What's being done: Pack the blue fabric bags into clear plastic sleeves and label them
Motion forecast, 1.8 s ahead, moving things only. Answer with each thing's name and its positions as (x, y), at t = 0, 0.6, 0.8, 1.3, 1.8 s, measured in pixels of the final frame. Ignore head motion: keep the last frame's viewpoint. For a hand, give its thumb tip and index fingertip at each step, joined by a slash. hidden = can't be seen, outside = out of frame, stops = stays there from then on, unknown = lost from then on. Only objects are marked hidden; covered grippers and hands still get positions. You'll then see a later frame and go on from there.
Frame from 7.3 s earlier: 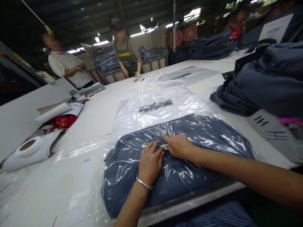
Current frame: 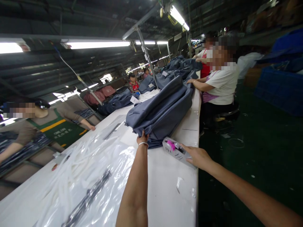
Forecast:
pink-handled thread snips: (172, 146) (169, 140) (163, 133) (123, 183) outside
right hand: (189, 159)/(181, 145) (171, 137)/(169, 138) (162, 131)/(160, 131) (135, 169)/(132, 160) outside/(124, 223)

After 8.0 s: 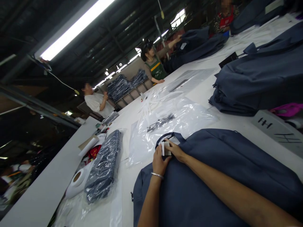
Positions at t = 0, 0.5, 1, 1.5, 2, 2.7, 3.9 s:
black and white hang tag: (167, 148) (165, 147) (157, 149) (154, 156) (156, 161) (162, 171) hidden
left hand: (168, 156)/(161, 144) (163, 155)/(163, 150) (158, 152)/(157, 150) (153, 156)/(153, 154) (156, 164)/(151, 158) (161, 173)/(152, 165) (173, 182)/(169, 169)
right hand: (164, 146)/(163, 140) (164, 141)/(164, 145) (161, 150)/(160, 150) (161, 149)/(158, 147) (160, 152)/(155, 150) (166, 146)/(162, 144) (196, 188)/(187, 179)

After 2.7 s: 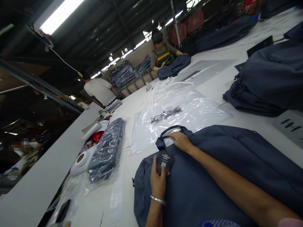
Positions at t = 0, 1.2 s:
blue fabric bag with handles: (211, 177) (207, 182)
left hand: (164, 165)/(155, 156) (176, 175)/(172, 162)
right hand: (170, 138)/(166, 137) (199, 183)/(189, 174)

